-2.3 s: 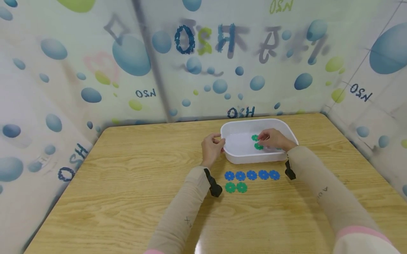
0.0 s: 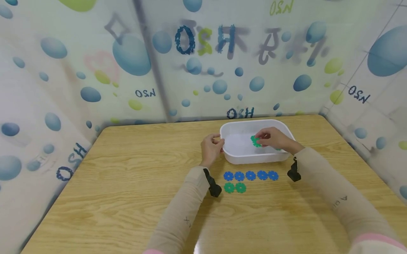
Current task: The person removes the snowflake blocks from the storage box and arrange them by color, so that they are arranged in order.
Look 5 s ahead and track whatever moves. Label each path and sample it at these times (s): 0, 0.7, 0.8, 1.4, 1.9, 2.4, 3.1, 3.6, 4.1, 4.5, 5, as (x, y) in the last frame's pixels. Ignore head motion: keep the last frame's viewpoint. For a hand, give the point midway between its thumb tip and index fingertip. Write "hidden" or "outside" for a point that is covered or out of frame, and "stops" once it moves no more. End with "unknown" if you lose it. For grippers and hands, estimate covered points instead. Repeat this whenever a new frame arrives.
green snowflake block: (257, 143) (259, 153) (259, 158) (256, 177) (255, 185) (253, 185) stops
right hand: (253, 140) (256, 151) (255, 156) (252, 174) (250, 181) (249, 183) (249, 184) (253, 171) (257, 142) (262, 137) (255, 136)

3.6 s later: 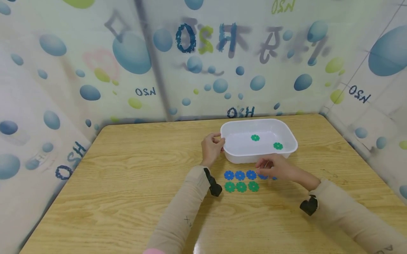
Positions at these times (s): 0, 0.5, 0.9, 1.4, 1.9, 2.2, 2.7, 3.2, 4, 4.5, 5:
right hand: (254, 171) (259, 141) (262, 137) (256, 136) (252, 136) (251, 136) (251, 138) (251, 140) (251, 141) (254, 140) (256, 134)

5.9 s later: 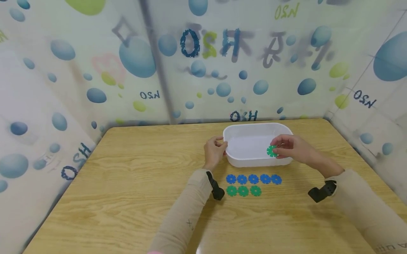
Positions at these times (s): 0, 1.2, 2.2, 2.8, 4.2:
green snowflake block: (272, 151) (269, 190) stops
right hand: (269, 150) (265, 186) (264, 188) (268, 178) (269, 143)

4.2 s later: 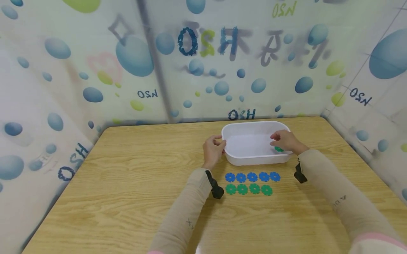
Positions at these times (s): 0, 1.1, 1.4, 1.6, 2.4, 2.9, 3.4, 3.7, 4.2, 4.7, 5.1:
green snowflake block: (279, 148) (273, 149) (271, 150) (267, 150) (262, 149) (262, 149) (263, 149) (261, 146) (264, 141) (272, 152) (276, 166)
right hand: (268, 141) (267, 145) (266, 147) (264, 147) (259, 150) (259, 150) (260, 146) (258, 143) (263, 139) (270, 150) (273, 165)

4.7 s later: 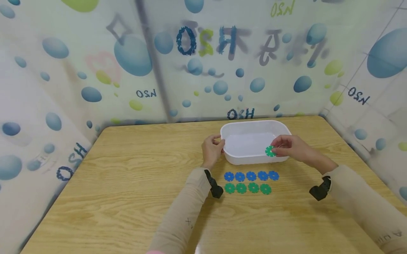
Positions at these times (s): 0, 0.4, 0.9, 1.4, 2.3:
green snowflake block: (270, 151) (274, 165) (276, 184) stops
right hand: (269, 150) (272, 164) (273, 180) stops

